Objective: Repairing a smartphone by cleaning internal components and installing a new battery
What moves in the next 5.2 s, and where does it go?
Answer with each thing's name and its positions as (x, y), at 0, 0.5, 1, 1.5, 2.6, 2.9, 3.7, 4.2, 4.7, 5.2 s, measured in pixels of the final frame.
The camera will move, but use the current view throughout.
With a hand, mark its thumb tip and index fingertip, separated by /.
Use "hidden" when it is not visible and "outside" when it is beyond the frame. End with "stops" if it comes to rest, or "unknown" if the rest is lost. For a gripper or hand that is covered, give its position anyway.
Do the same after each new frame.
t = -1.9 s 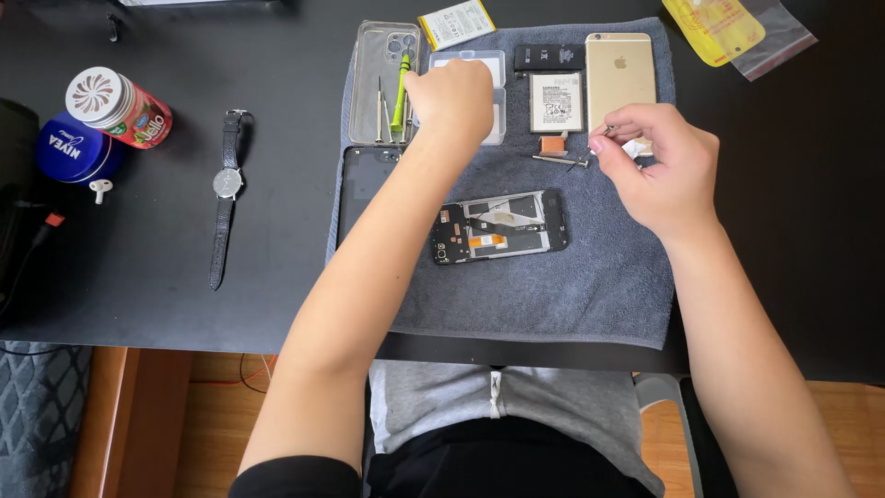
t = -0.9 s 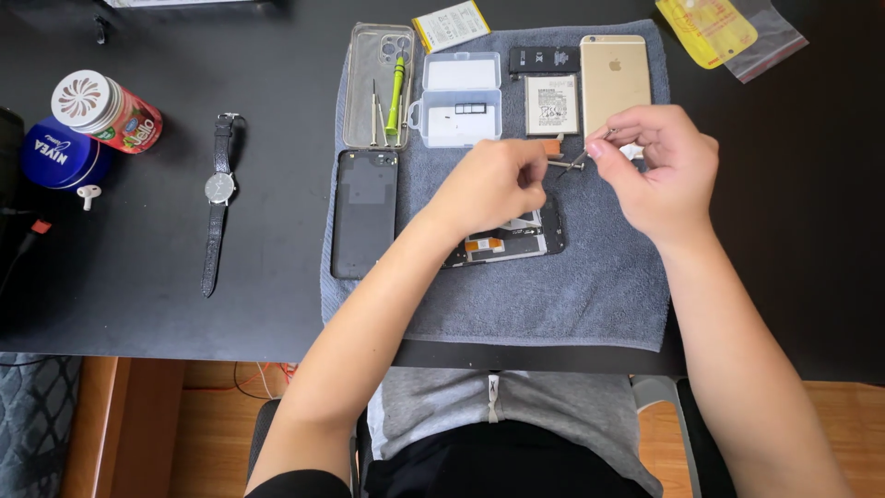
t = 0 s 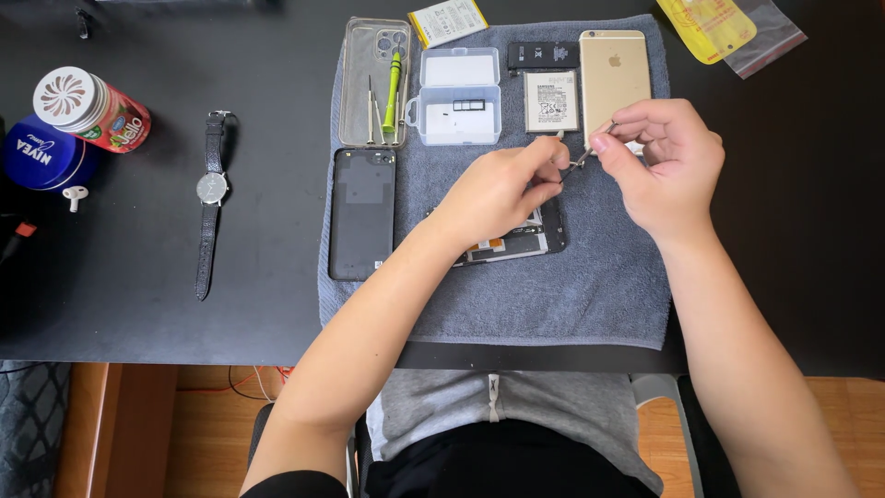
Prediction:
small silver screwdriver: (588, 154) (577, 162) (570, 164) (569, 165) (602, 147) (613, 141) (591, 155) (602, 147) (586, 161) (569, 165)
left hand: (557, 189)/(563, 166) (555, 189)/(566, 159) (548, 191)/(567, 156) (549, 191)/(568, 156) (559, 194)/(564, 186) (574, 188)/(576, 191) (536, 188)/(536, 182) (557, 180)/(551, 173) (561, 188)/(562, 167) (551, 197)/(563, 171)
right hand: (599, 134)/(621, 117) (584, 138)/(607, 128) (574, 145)/(588, 138) (579, 146)/(590, 144) (626, 117)/(640, 120) (637, 111)/(651, 114) (608, 126)/(628, 126) (620, 120)/(650, 118) (596, 139)/(621, 139) (576, 153)/(589, 151)

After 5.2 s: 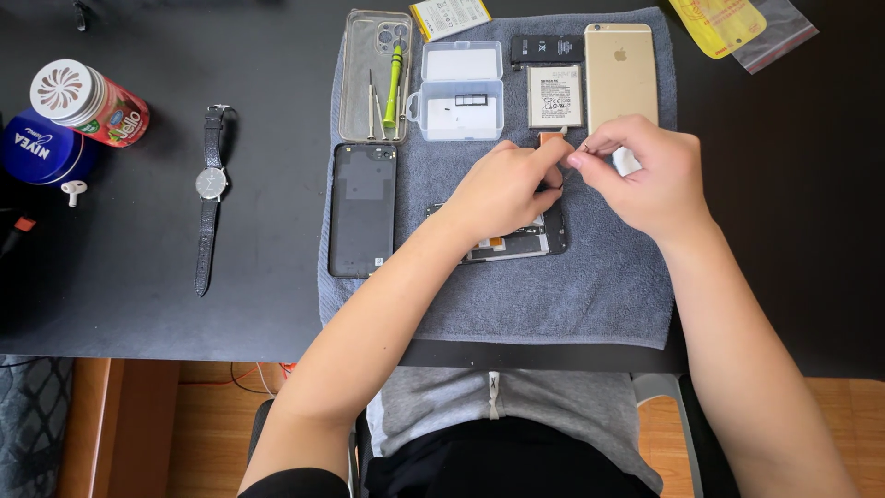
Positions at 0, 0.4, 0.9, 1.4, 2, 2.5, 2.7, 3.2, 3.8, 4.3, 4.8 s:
opened black smartphone: (501, 241) (501, 241) (501, 241) (501, 241) (526, 230) stops
left hand: (553, 195)/(566, 168) (553, 194)/(564, 165) (551, 190)/(565, 168) (545, 240)/(534, 192) (540, 267)/(536, 197) stops

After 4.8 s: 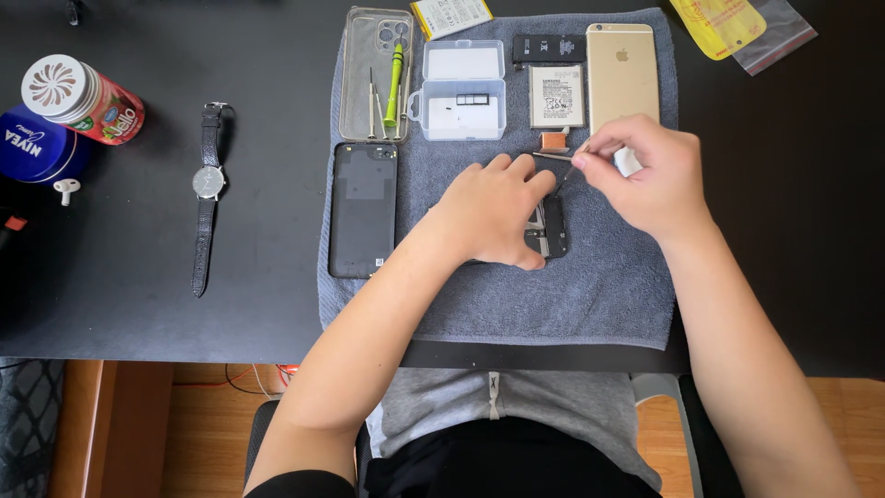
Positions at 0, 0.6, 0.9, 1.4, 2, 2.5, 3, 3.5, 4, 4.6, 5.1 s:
small silver screwdriver: (573, 167) (593, 154) (593, 155) (593, 157) (597, 155) (595, 155) (597, 153) stops
opened black smartphone: (534, 231) (499, 253) (498, 253) (522, 259) stops
left hand: (540, 265)/(540, 197) (522, 202)/(507, 175) (509, 199)/(496, 184) (506, 187)/(483, 178) (480, 107)/(496, 102) (466, 116)/(492, 112) (478, 104)/(483, 109) (467, 103)/(476, 98) (452, 99)/(466, 100) (465, 102)/(478, 96) (472, 102)/(482, 99)
right hand: (582, 152)/(589, 148) (600, 135)/(617, 129) (602, 136)/(617, 127) (601, 136)/(616, 129) (605, 135)/(620, 125) (604, 135)/(619, 124) (608, 134)/(622, 121) stops

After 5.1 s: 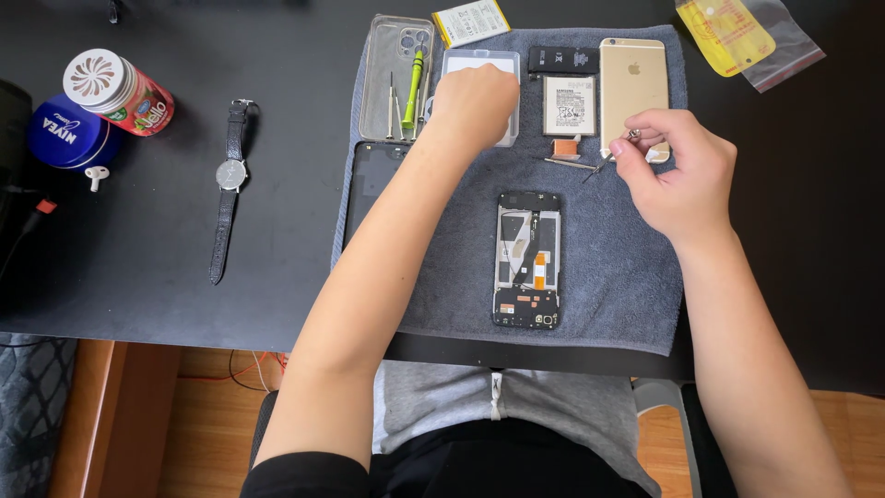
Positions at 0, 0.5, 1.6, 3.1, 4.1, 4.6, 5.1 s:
small silver screwdriver: (608, 158) (608, 159) (599, 159) (603, 158) (582, 171) (598, 151) (600, 151)
left hand: (484, 108)/(494, 106) (510, 118)/(502, 115) (542, 178)/(542, 178) (546, 191)/(540, 198) (551, 203)/(572, 168) (536, 169)/(557, 161) (545, 180)/(565, 147)
right hand: (620, 141)/(633, 127) (620, 140)/(633, 128) (611, 140)/(643, 130) (618, 138)/(645, 133) (590, 154)/(612, 148) (615, 137)/(642, 137) (615, 134)/(643, 134)

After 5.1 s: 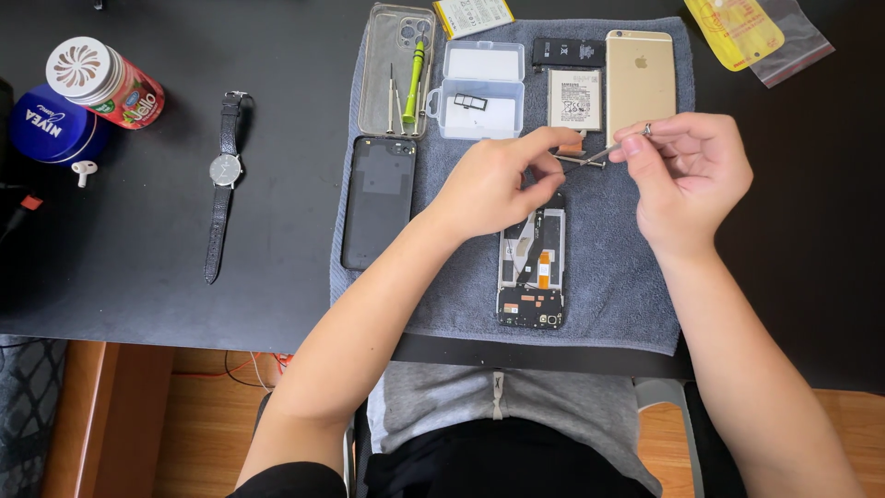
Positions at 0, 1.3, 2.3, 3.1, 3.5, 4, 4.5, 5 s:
small silver screwdriver: (611, 149) (616, 147) (616, 145) (624, 143) (622, 145) (588, 180) stops
left hand: (554, 179)/(575, 145) (561, 178)/(582, 138) (564, 183)/(586, 144) (568, 179)/(587, 141) (568, 180)/(584, 142) (560, 205)/(587, 177) (558, 206)/(569, 194) (552, 205)/(574, 183)
right hand: (628, 132)/(657, 132) (638, 126)/(669, 127) (637, 121)/(664, 123) (649, 118)/(679, 123) (646, 122)/(675, 127) (592, 167)/(606, 159) (588, 177)/(603, 171) (586, 176)/(601, 172)

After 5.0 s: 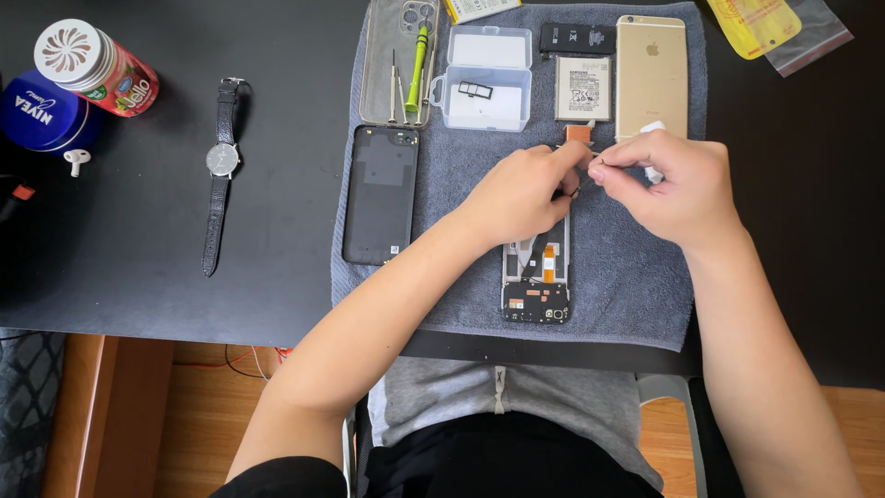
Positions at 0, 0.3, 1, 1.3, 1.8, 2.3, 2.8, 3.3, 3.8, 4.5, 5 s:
left hand: (558, 197)/(581, 175) (547, 204)/(580, 164) (540, 199)/(551, 184) (540, 198)/(552, 186) (529, 200)/(549, 187) stops
right hand: (594, 167)/(610, 164) (593, 161)/(608, 157) (582, 174)/(593, 174) (586, 166)/(592, 165) (590, 168)/(593, 165) (590, 167)/(604, 161) (589, 166)/(608, 163) (588, 168)/(602, 166) stops

